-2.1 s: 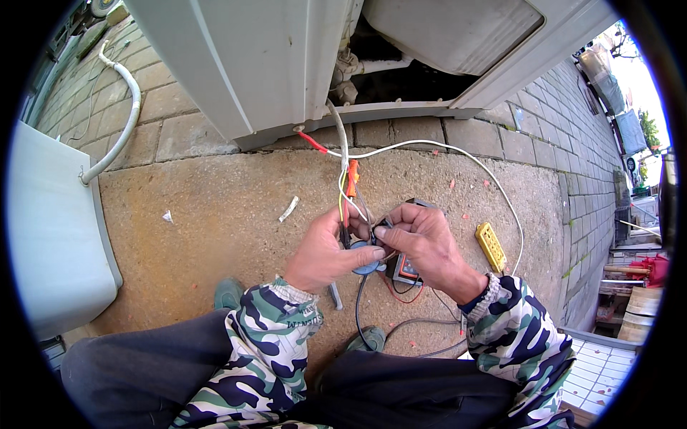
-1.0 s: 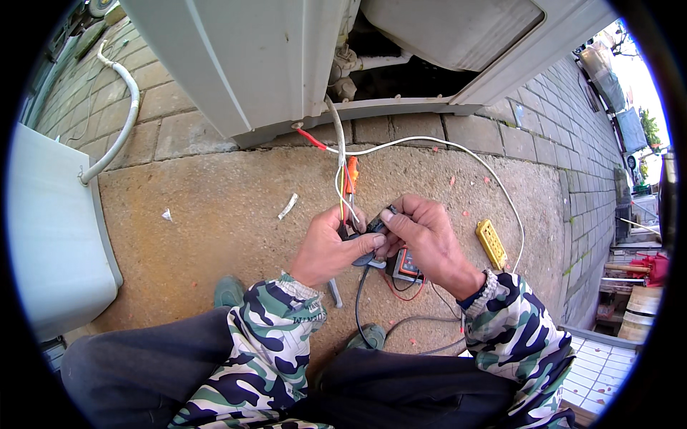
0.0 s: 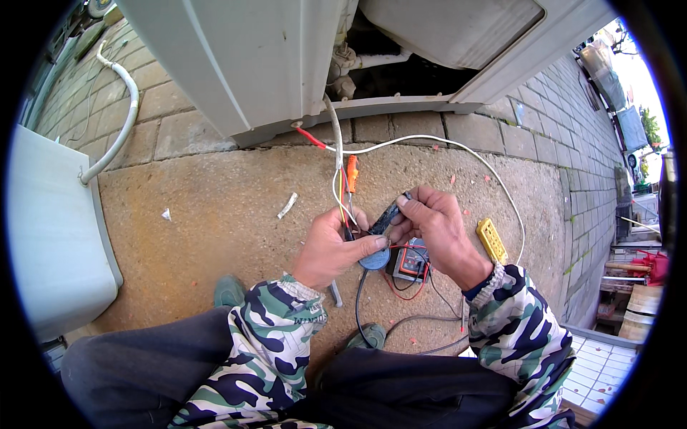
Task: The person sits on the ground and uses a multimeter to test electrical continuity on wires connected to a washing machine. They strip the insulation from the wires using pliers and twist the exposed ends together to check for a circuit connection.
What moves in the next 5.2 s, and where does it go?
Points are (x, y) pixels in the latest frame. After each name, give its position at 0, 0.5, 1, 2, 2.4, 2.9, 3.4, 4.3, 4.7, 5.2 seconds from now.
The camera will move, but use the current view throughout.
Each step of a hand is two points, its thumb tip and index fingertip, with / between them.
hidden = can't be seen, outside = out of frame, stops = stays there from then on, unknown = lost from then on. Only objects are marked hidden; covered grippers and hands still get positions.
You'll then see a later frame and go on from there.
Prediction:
blue cylindrical capacitor: (375, 257) (378, 256) (376, 251) (391, 242) (392, 245) (404, 233) (413, 234) (407, 240) (397, 245) (389, 245)
grey-sleeved bundle of colored wires: (340, 186) (345, 186) (335, 181) (336, 183) (337, 184) (347, 173) (346, 176) (335, 167) (331, 174) (335, 178)
strip of black electrical tape: (388, 217) (393, 216) (382, 214) (376, 223) (377, 228) (385, 216) (379, 210) (369, 201) (354, 225) (373, 225)
left hand: (380, 238)/(366, 232) (381, 243)/(374, 225) (372, 234)/(368, 215) (372, 232)/(378, 221) (363, 233)/(377, 225) (322, 203)/(315, 189) (380, 242)/(376, 231) (372, 207)/(366, 199) (367, 236)/(359, 220) (375, 238)/(370, 230)
right hand: (403, 199)/(397, 210) (406, 194)/(401, 208) (430, 179)/(419, 195) (396, 238)/(391, 222) (397, 232)/(395, 227) (407, 220)/(407, 222) (398, 234)/(403, 225) (395, 240)/(397, 230) (396, 224)/(385, 227) (389, 236)/(385, 231)

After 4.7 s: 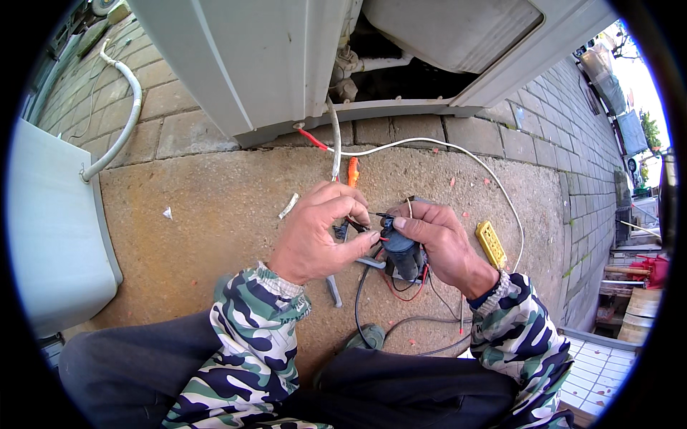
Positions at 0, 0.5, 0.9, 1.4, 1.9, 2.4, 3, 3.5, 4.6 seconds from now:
blue cylindrical capacitor: (399, 243) (391, 243) (398, 237) (398, 225) (392, 245) (390, 246) (391, 244) (381, 254) (368, 242)
grey-sleeved bundle of colored wires: (336, 174) (340, 178) (340, 181) (351, 159) (349, 183) (346, 185) (346, 182) (351, 185) (344, 178)
strip of black electrical tape: (357, 223) (376, 224) (381, 226) (375, 208) (376, 213) (381, 226) (382, 232) (385, 227) (403, 210)
left hand: (370, 234)/(363, 218) (377, 236)/(373, 229) (373, 219)/(366, 221) (366, 185)/(358, 188) (338, 182)/(332, 182) (362, 216)/(365, 197) (364, 218)/(371, 204) (377, 218)/(378, 212) (359, 215)/(370, 202)
right hand: (398, 223)/(388, 227) (391, 234)/(387, 230) (393, 240)/(394, 233) (397, 236)/(394, 228) (392, 233)/(396, 226) (391, 235)/(392, 217) (394, 237)/(394, 222) (391, 234)/(389, 225) (390, 228)/(396, 238)

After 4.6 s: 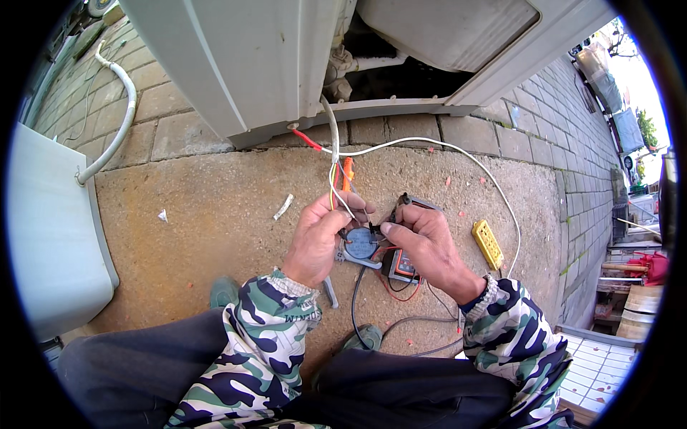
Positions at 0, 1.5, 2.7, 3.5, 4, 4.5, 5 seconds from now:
blue cylindrical capacitor: (361, 243) (355, 259) (391, 237) (385, 244) (384, 243) (380, 241) (382, 227)
strip of black electrical tape: (396, 210) (410, 199) (383, 209) stops
left hand: (351, 216)/(363, 203) (358, 226)/(365, 224) (337, 212)/(340, 190) (355, 217)/(358, 207) (352, 217)/(353, 207) (372, 227)/(368, 217) (358, 219)/(356, 216)
right hand: (384, 228)/(390, 238) (411, 216)/(418, 221) (397, 225)/(395, 219) (390, 228)/(391, 229) (389, 229)/(389, 228) (381, 229)/(380, 226) (385, 219)/(381, 212)

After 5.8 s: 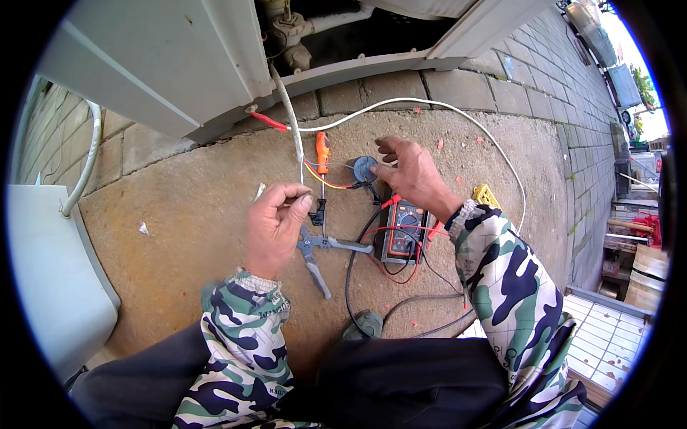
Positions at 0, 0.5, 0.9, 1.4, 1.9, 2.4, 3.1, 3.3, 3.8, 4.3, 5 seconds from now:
grey-handled wire stripping pliers: (311, 245) (311, 245) (300, 252) (283, 280) stops
black-tipped multimeter probe: hidden hidden (488, 293) (488, 293) hidden hidden (468, 296) (458, 326) (466, 286) (366, 170) (289, 144)
red-tipped multimeter probe: (465, 295) (465, 295) (465, 295) (465, 295) (461, 281) (472, 288) (465, 293) (471, 302) (508, 259) (432, 159) (478, 130)
left hand: (305, 201)/(307, 195) (310, 185)/(312, 183) (293, 182)/(296, 179) (298, 178)/(299, 176) (298, 178)/(298, 176) (307, 184)/(306, 181) (314, 191)/(312, 185) (312, 189)/(310, 185) (322, 186)/(325, 173) (326, 192)/(329, 176) (260, 173)/(266, 164)
right hand: (376, 164)/(380, 146) (402, 243)/(401, 229) (319, 265)/(323, 259) (414, 292)/(420, 290) (461, 289)/(465, 286) (473, 295)/(475, 291) (471, 301)/(473, 300) (466, 303)/(466, 305) (499, 235)/(488, 244) (417, 140)/(413, 153) (478, 131)/(464, 115)

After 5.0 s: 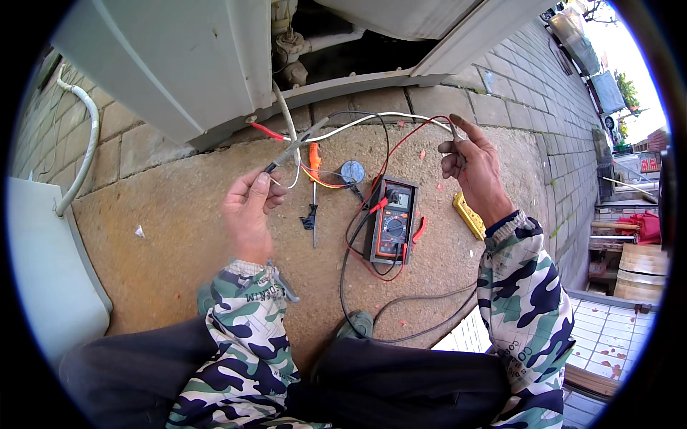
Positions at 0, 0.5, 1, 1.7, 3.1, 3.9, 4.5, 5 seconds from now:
black-tipped multimeter probe: (293, 148) (291, 149) (297, 151) (300, 154) (292, 147) (282, 144) (312, 142) (301, 145)
red-tipped multimeter probe: (455, 137) (419, 164) (380, 174) (365, 183) (377, 190) (437, 79) (365, 198) (359, 189)
black power cable with red-taped plug: (382, 203) (382, 203) (382, 203) (382, 203) (366, 209) (336, 229) stops
left hand: (261, 176)/(266, 169) (258, 181)/(262, 172) (263, 182)/(266, 174) (264, 182)/(267, 176) (252, 182)/(256, 174) (245, 176)/(250, 169) (258, 155)/(261, 147) (248, 159)/(251, 153)
right hand: (455, 138)/(443, 125) (422, 174)/(430, 173) (379, 178)/(374, 171) (368, 186)/(359, 183) (381, 206)/(379, 199) (428, 57)/(412, 82) (359, 194)/(359, 185) (357, 184)/(355, 170)

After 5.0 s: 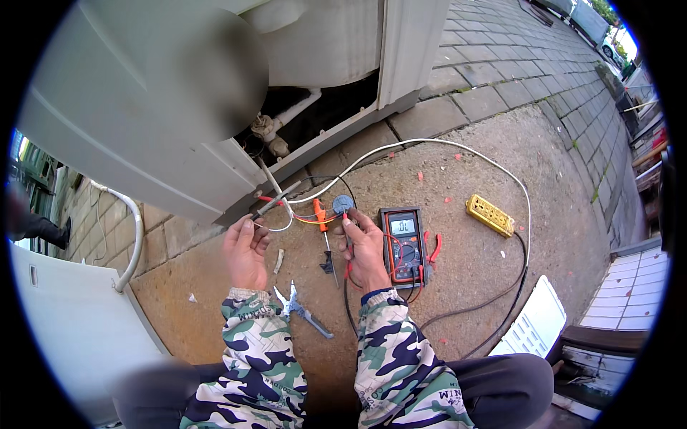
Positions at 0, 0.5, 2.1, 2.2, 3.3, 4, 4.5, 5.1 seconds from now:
grey-sleeved bundle of colored wires: (290, 211) (287, 213) (280, 206) (280, 204) (261, 194) (266, 196) (270, 201) (272, 210)
black-tipped multimeter probe: (275, 201) (273, 203) (288, 187) (288, 184) (236, 187) (238, 192) (244, 199) (246, 209)
red-tipped multimeter probe: (347, 225) (344, 223) (334, 218) (334, 216) (323, 208) (329, 212) (330, 213) (332, 218)
left hand: (246, 221)/(249, 216) (245, 225)/(247, 220) (255, 194)/(257, 199) (255, 193)/(256, 197) (197, 193)/(194, 193) (205, 201)/(203, 198) (208, 211)/(206, 208) (209, 226)/(206, 222)
right hand: (346, 221)/(349, 210) (342, 216)/(341, 207) (334, 217)/(333, 206) (333, 218)/(332, 206) (324, 215)/(323, 201) (332, 216)/(331, 203) (334, 220)/(333, 207) (336, 223)/(334, 210)

